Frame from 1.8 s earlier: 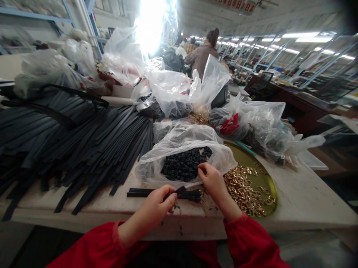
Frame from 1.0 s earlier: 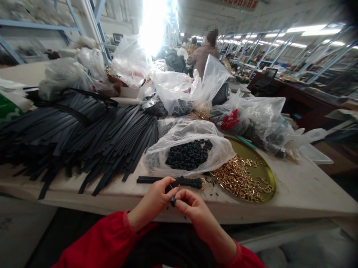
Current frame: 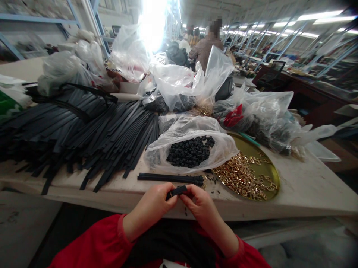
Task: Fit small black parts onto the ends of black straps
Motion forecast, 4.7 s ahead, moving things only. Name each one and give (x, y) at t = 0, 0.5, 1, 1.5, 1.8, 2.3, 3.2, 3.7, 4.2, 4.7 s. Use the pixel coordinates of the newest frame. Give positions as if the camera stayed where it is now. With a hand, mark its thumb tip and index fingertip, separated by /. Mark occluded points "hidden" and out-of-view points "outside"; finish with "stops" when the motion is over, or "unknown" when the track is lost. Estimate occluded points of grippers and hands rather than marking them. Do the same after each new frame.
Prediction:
black strap: (176, 192) (175, 192) (175, 194) (175, 190) (176, 201) (178, 200) (174, 197) (181, 206) (184, 227) (183, 216)
small black loop: hidden hidden hidden (187, 192) (183, 200) hidden hidden hidden hidden hidden
left hand: (175, 195)/(175, 198) (176, 197)/(177, 199) (175, 199)/(175, 201) (176, 192)/(172, 201) (174, 202)/(174, 212) (178, 204)/(178, 210) (178, 196)/(174, 195) (182, 210)/(181, 208) (185, 225)/(185, 224) (183, 218)/(178, 230)
right hand: (181, 195)/(181, 194) (182, 197)/(178, 193) (179, 201)/(176, 199) (186, 191)/(181, 188) (182, 198)/(181, 201) (180, 201)/(181, 200) (179, 198)/(183, 199) (186, 201)/(187, 201) (188, 224)/(189, 226) (187, 214)/(184, 213)

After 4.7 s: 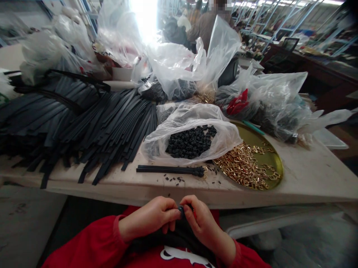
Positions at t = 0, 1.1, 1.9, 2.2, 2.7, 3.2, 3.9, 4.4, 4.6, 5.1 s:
black strap: (181, 211) (183, 185) (171, 170) (161, 177) hidden hidden hidden hidden hidden hidden
black strap: hidden hidden hidden hidden (97, 171) (148, 179) (168, 154) (167, 148) (162, 153) (154, 153)
small black loop: hidden hidden hidden hidden hidden hidden hidden hidden (191, 132) (180, 136)
left hand: (181, 214)/(175, 226) (182, 186)/(177, 195) (148, 154)/(147, 158) (129, 151)/(128, 151) (138, 177)/(134, 179) (173, 182)/(173, 186) (178, 143)/(182, 147) (172, 138)/(177, 144) (173, 141)/(176, 145) (165, 142)/(170, 145)
right hand: (186, 209)/(182, 208) (188, 184)/(185, 179) (198, 169)/(199, 165) (193, 182)/(194, 174) (174, 194)/(173, 182) (184, 162)/(186, 167) (196, 138)/(196, 139) (195, 137)/(195, 137) (193, 134)/(191, 132) (177, 136)/(182, 137)

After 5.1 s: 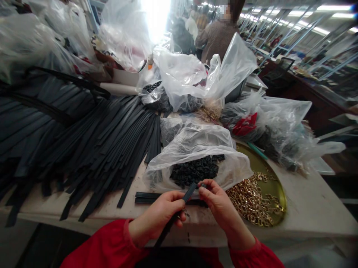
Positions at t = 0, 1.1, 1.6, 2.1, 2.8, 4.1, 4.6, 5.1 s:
black strap: (173, 218) hidden outside (238, 238) outside outside outside outside

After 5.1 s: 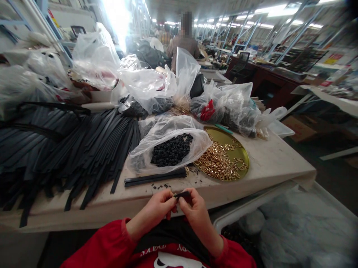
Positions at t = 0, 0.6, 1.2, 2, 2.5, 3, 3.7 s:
black strap: (181, 196) (193, 216) (173, 179) (180, 165) (163, 183) (142, 208) (114, 113)
gold metal clasp: (176, 195) (185, 216) hidden hidden hidden hidden hidden
left hand: (179, 198)/(175, 205) (186, 221)/(180, 229) (174, 180)/(175, 186) (180, 164)/(180, 172) unknown
right hand: (180, 198)/(182, 198) (190, 219)/(193, 216) (189, 155)/(188, 154) (194, 160)/(187, 157) unknown

